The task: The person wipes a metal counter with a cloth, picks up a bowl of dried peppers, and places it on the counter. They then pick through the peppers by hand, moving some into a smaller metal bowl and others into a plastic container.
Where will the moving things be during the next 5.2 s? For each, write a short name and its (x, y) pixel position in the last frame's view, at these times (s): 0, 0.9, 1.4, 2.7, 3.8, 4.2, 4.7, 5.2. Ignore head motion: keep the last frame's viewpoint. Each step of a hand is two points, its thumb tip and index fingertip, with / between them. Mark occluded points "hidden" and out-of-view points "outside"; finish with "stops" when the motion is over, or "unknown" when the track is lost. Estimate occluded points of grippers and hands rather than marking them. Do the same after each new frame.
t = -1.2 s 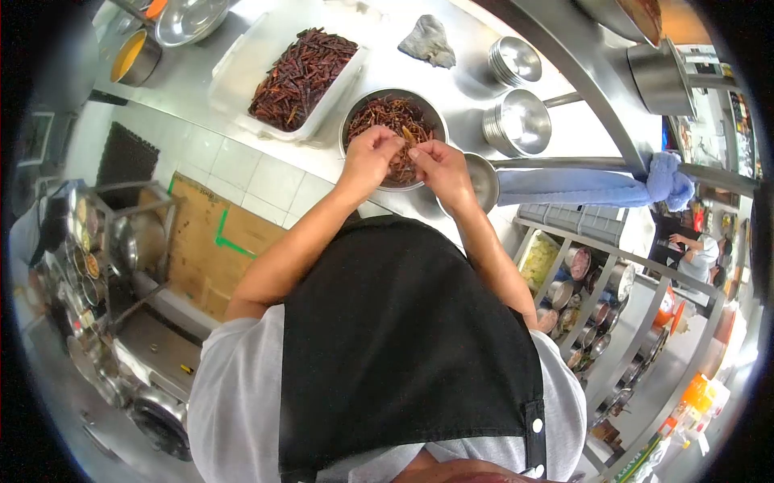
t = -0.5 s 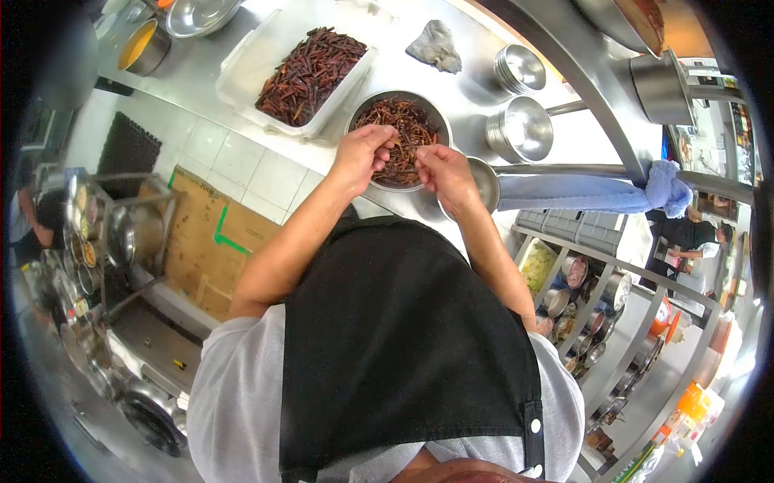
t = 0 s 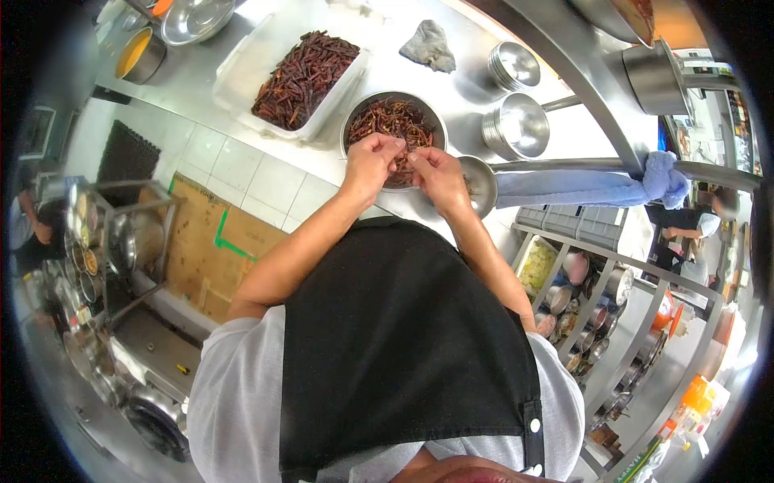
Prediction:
handful of dried red chili peppers: (400, 158) (411, 164) (403, 162) (343, 185) (356, 187) (350, 198) (344, 212) (334, 199)
left hand: (402, 141)/(402, 147) (412, 151)/(414, 156) (402, 140)/(407, 145) (344, 164)/(355, 173) (362, 164)/(369, 171) (395, 193)/(394, 195) (352, 191)/(362, 198) (336, 179)/(343, 186)
right hand: (412, 157)/(411, 162) (427, 161)/(422, 169) (456, 175)/(454, 178) (369, 160)/(368, 159) (380, 149)/(380, 153) (413, 177)/(411, 188) (376, 159)/(373, 157) (363, 162)/(359, 160)

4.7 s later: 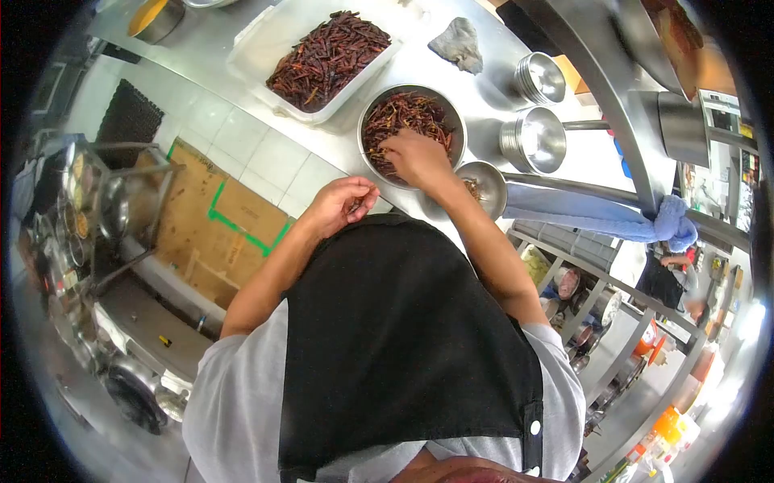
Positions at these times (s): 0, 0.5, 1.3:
handful of dried red chili peppers: (354, 204) (346, 189) (406, 191)
left hand: (365, 183)/(375, 192) (350, 168)/(357, 177) (417, 178)/(417, 183)
right hand: (394, 154)/(391, 151) (379, 154)/(376, 151) (427, 181)/(424, 182)

